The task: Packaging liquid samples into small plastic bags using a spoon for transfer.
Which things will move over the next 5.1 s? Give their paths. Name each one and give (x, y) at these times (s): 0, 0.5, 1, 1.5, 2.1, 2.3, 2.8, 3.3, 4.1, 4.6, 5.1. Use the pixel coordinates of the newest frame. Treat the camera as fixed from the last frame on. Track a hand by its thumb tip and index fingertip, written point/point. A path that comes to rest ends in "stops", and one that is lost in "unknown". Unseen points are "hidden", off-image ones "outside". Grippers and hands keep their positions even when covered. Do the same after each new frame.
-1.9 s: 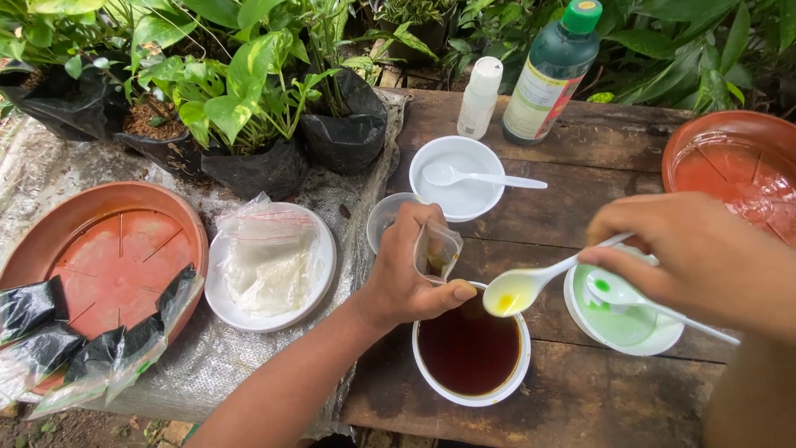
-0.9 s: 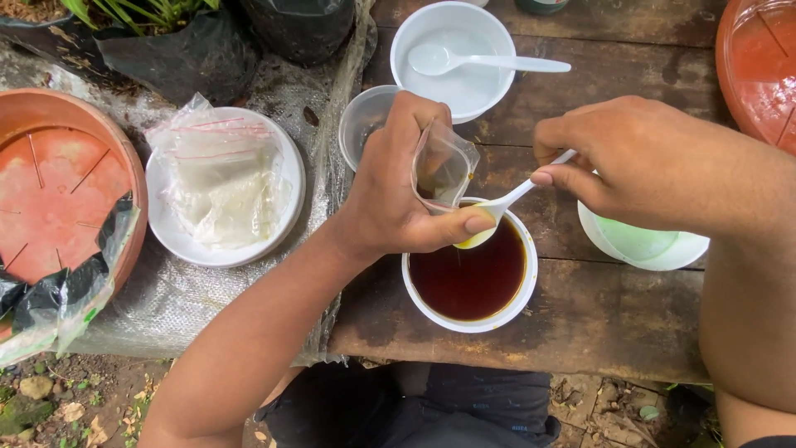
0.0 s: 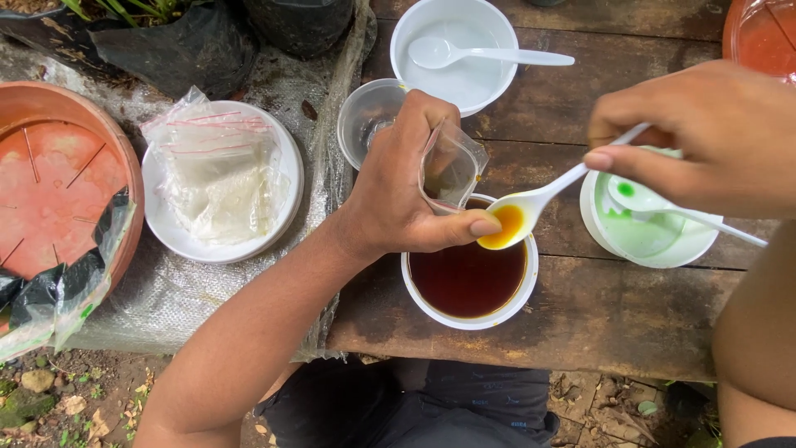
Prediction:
white plastic spoon with yellow stain: (553, 188) (623, 161) (605, 113) (589, 114) (628, 105) (585, 169) (508, 189) (504, 215) (508, 259) (578, 241) (618, 132)
small clear plastic zip bag: (451, 167) (452, 161) (459, 186) (463, 180) (439, 157) (425, 150) (430, 156) (433, 157) (434, 158) (442, 157) (449, 172)
left hand: (494, 227)/(445, 151) (491, 226)/(449, 147) (500, 241)/(470, 141) (496, 243)/(458, 154) (479, 220)/(436, 146) (465, 208)/(426, 138) (468, 217)/(429, 143) (467, 227)/(431, 146) (468, 225)/(433, 147) (491, 224)/(431, 143) (504, 246)/(454, 159)
right hand: (588, 164)/(603, 171) (695, 127)/(703, 132) (670, 95)/(681, 100) (646, 93)/(654, 85) (697, 77)/(712, 86) (623, 144)/(641, 153) (542, 169)/(561, 173) (537, 191)/(557, 203) (526, 233)/(551, 234) (610, 207)/(627, 217) (699, 106)/(687, 107)

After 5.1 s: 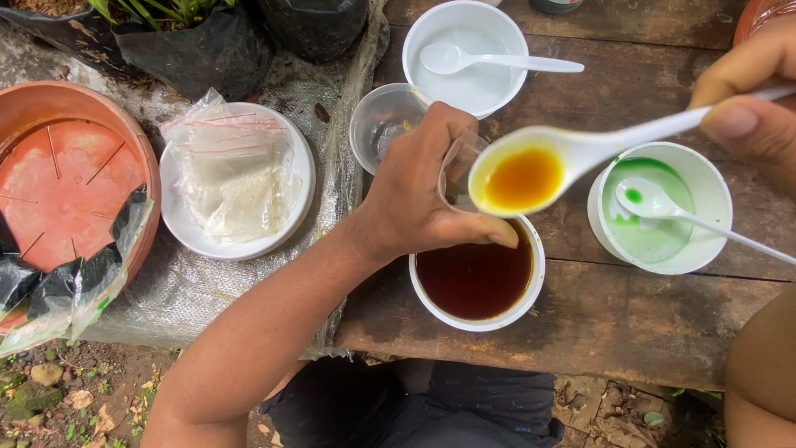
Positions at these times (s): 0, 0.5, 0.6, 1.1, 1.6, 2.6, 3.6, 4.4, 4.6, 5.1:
white plastic spoon with yellow stain: (628, 137) (598, 129) (598, 135) (629, 104) (518, 189) (505, 262) (626, 122) (617, 125) (583, 156) (520, 210)
small clear plastic zip bag: (460, 173) (474, 191) (476, 185) (436, 150) (427, 144) (434, 146) (475, 192) (477, 188) (442, 149) (438, 145)
left hand: (514, 246)/(465, 161) (505, 259)/(473, 164) (505, 259)/(472, 160) (485, 196)/(449, 133) (474, 196)/(428, 138) (476, 199)/(434, 137) (522, 247)/(486, 162) (516, 248)/(475, 159) (496, 196)/(448, 138) (484, 197)/(435, 136)
right hand: (710, 112)/(698, 113) (667, 107)/(665, 89) (665, 113)/(665, 86) (699, 74)/(703, 87) (554, 170)/(567, 168) (518, 240)/(530, 239) (722, 86)/(706, 98) (706, 97)/(695, 94) unknown

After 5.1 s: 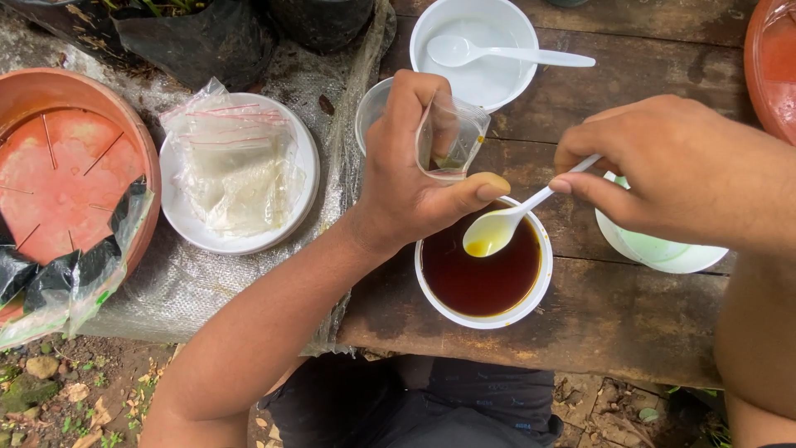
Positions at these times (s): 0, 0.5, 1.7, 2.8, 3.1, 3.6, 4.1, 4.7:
white plastic spoon with yellow stain: (527, 205) (511, 247) (626, 117) (602, 161) (529, 201) (509, 246) (556, 229) (620, 121)
small clear plastic zip bag: (451, 137) (454, 137) (479, 185) (461, 138) (464, 138) (466, 140) (465, 140) (464, 166)
left hand: (499, 190)/(447, 127) (501, 192)/(451, 130) (531, 238)/(492, 154) (504, 194)/(453, 133) (510, 197)/(453, 135) (509, 197)/(455, 133) (513, 196)/(453, 134) (521, 226)/(476, 149)
right hand: (559, 187)/(576, 187) (535, 224)/(553, 226) (712, 87)/(704, 90) (638, 135)/(648, 144) (556, 183)/(575, 187) (531, 220)/(540, 227) (582, 204)/(597, 212) (701, 93)/(694, 99)

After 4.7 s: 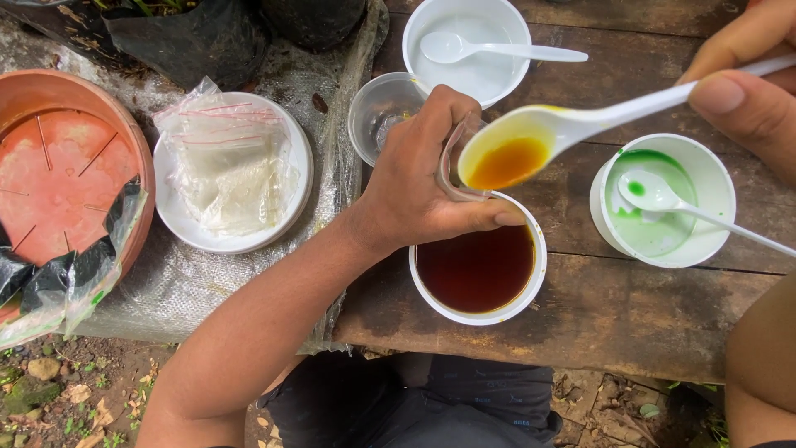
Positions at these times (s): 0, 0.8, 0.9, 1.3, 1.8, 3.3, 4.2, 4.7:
white plastic spoon with yellow stain: (616, 115) (619, 96) (631, 106) (552, 190) (513, 215) (606, 87) (633, 78) (533, 201)
small clear plastic zip bag: (458, 162) (461, 160) (452, 138) (433, 124) (434, 126) (470, 170) (463, 154) (439, 136)
left hand: (516, 221)/(470, 144) (515, 212)/(462, 142) (501, 187)/(449, 131) (481, 166)/(427, 115) (483, 173)/(432, 118) (513, 224)/(483, 135) (501, 214)/(459, 140) (477, 183)/(435, 130)
right hand: (696, 85)/(689, 92) (706, 68)/(700, 73) (713, 69)/(713, 78) (582, 167)/(599, 170) (534, 196)/(540, 199) (681, 63)/(681, 67) (710, 60)/(716, 57) (592, 189)/(582, 179)

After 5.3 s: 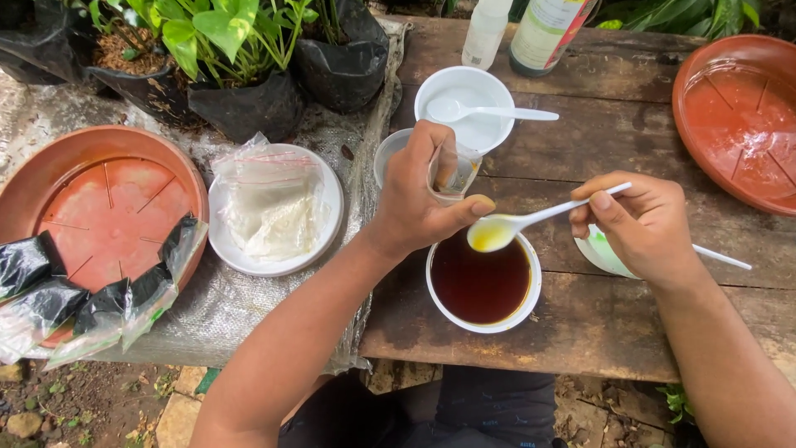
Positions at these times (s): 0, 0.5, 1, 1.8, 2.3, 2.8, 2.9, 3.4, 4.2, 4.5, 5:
white plastic spoon with yellow stain: (541, 215) (532, 216) (530, 222) (539, 241) (542, 250) (603, 215) (596, 205) (575, 209) (559, 213) (538, 217) (520, 231)
small clear plastic zip bag: (454, 171) (462, 177) (463, 177) (465, 180) (466, 180) (488, 210) (484, 212) (491, 212) (455, 173) (461, 178) (465, 182)
left hand: (486, 205)/(449, 165) (496, 213)/(454, 170) (497, 214)/(456, 171) (498, 216)/(458, 173) (499, 218)/(460, 174) (519, 253)/(484, 193) (523, 260)/(488, 197) (522, 257)/(486, 198) (495, 205)/(451, 159) (502, 212)/(456, 167) (503, 219)/(459, 172)
right hand: (596, 199)/(577, 198) (581, 198)/(560, 200) (576, 203)/(557, 207) (588, 210)/(568, 220) (591, 213)/(571, 225) (689, 199)/(659, 201) (680, 204)/(648, 198) (655, 227)/(625, 209) (628, 188)/(604, 195) (594, 200)/(568, 208) (574, 215)/(546, 224)

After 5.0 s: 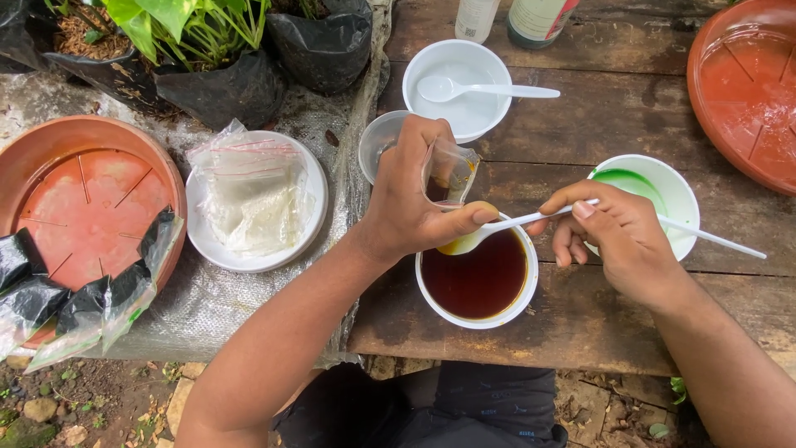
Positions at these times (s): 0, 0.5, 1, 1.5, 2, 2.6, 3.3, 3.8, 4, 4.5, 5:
white plastic spoon with yellow stain: (516, 221) (503, 254) (516, 268) (583, 251) (576, 188) (575, 192) (549, 241) (519, 232) (519, 227) (522, 223) (568, 261)
small clear plastic zip bag: (450, 173) (451, 173) (450, 173) (474, 187) (477, 208) (478, 200) (451, 168) (454, 170) (454, 170) (454, 171) (467, 177)
left hand: (491, 214)/(445, 161) (491, 215)/(445, 160) (490, 214)/(445, 159) (513, 231)/(466, 176) (520, 241)/(481, 182) (519, 241)/(473, 184) (491, 202)/(444, 160) (496, 204)/(448, 162) (495, 205)/(447, 161) (497, 204)/(447, 161) (505, 212)/(459, 170)
right hand: (574, 203)/(544, 213) (562, 227)/(531, 241) (568, 230)/(545, 252) (679, 209)/(643, 222) (678, 209)/(634, 195) (680, 211)/(641, 200) (618, 186)/(591, 209) (585, 194)/(559, 216) (582, 192)/(557, 215) (591, 188)/(563, 211) (659, 207)/(627, 228)

